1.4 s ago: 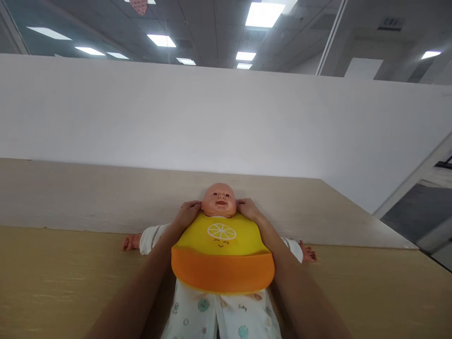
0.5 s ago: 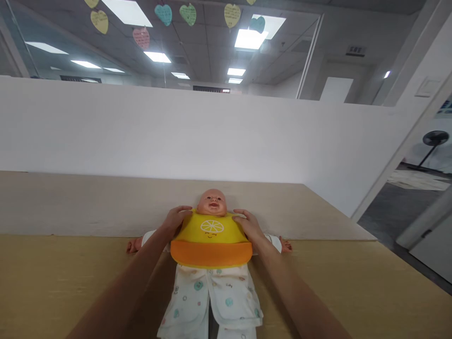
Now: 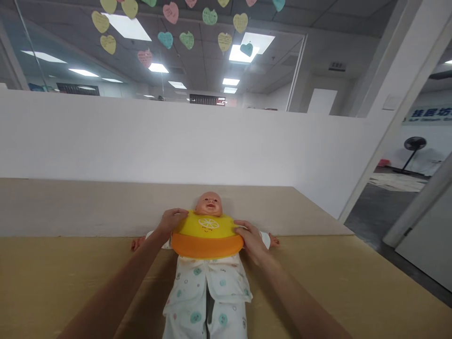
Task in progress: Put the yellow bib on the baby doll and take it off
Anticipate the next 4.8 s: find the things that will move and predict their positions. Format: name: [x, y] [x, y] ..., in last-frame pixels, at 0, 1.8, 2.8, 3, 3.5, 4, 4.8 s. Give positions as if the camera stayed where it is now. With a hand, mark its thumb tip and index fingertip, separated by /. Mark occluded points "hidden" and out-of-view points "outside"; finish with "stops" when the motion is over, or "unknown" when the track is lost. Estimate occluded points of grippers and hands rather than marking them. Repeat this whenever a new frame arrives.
left hand: [190, 216]/[188, 217] outside outside outside outside outside outside
right hand: [234, 230]/[234, 224] outside outside outside outside outside outside

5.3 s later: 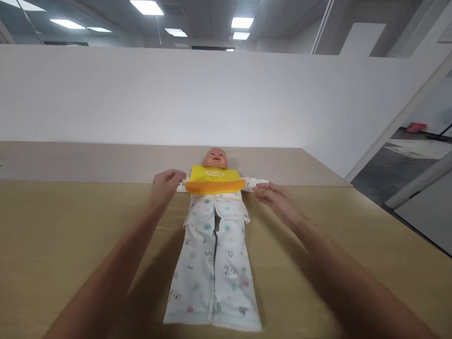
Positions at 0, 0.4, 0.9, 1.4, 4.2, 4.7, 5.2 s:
yellow bib with orange pocket: [215, 181] [215, 181] [214, 183] [213, 215] [211, 325] [209, 329] [207, 318]
baby doll in white pajamas: [215, 203] [215, 203] [215, 204] [214, 239] outside outside outside
left hand: [182, 175]/[186, 177] [197, 163]/[196, 165] [204, 165]/[209, 169] [202, 186]/[204, 173] [204, 238]/[205, 239] [207, 242]/[207, 237] [191, 228]/[198, 216]
right hand: [257, 192]/[256, 189] [233, 164]/[234, 166] [229, 166]/[228, 166] [237, 180]/[231, 176] unknown

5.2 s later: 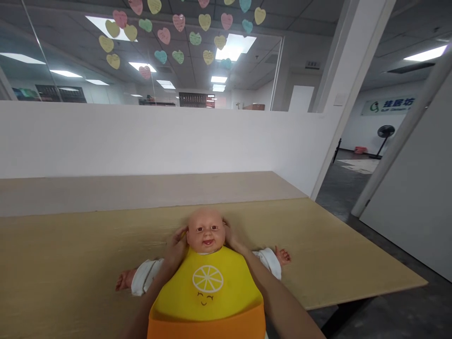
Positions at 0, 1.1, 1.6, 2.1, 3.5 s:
yellow bib with orange pocket: [206, 298] [207, 296] [206, 296] [206, 295] [209, 285]
left hand: [190, 235]/[194, 227] [189, 244]/[197, 236] [190, 245]/[196, 233] [184, 233]/[183, 230] [144, 270]/[145, 254]
right hand: [218, 222]/[217, 226] [220, 225]/[219, 231] [221, 226]/[221, 232] [237, 216]/[236, 220] [229, 202]/[231, 205]

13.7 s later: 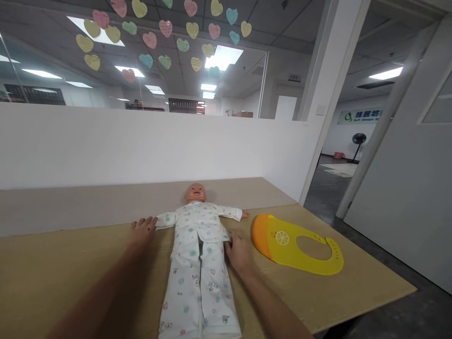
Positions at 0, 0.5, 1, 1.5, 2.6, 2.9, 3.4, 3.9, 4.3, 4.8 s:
left hand: [153, 227]/[157, 222] [170, 259]/[173, 240] [170, 254]/[172, 248] [166, 252]/[167, 249] [166, 251]/[166, 242] [167, 250]/[165, 243] [163, 255]/[165, 253] [163, 262]/[163, 256] stops
right hand: [229, 242]/[226, 234] [226, 242]/[226, 237] [225, 243]/[226, 244] [224, 243]/[226, 244] [221, 245]/[224, 239] [219, 245]/[223, 239] [222, 245]/[225, 239] [238, 262]/[236, 258] [332, 276]/[329, 273] [336, 275]/[336, 271]

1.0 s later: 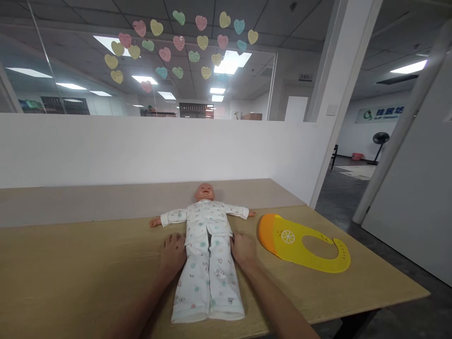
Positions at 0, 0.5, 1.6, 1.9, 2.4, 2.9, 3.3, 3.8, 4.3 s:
left hand: [182, 246]/[184, 241] [179, 243]/[179, 242] [179, 243]/[178, 235] [179, 242]/[177, 235] [176, 246]/[177, 244] [176, 251]/[176, 247] stops
right hand: [231, 238]/[233, 240] [231, 238]/[232, 240] [228, 240]/[231, 235] [226, 240]/[230, 235] [229, 241]/[232, 236] [243, 255]/[241, 252] [335, 273]/[333, 270] [340, 273]/[341, 270] [312, 255]/[312, 250]

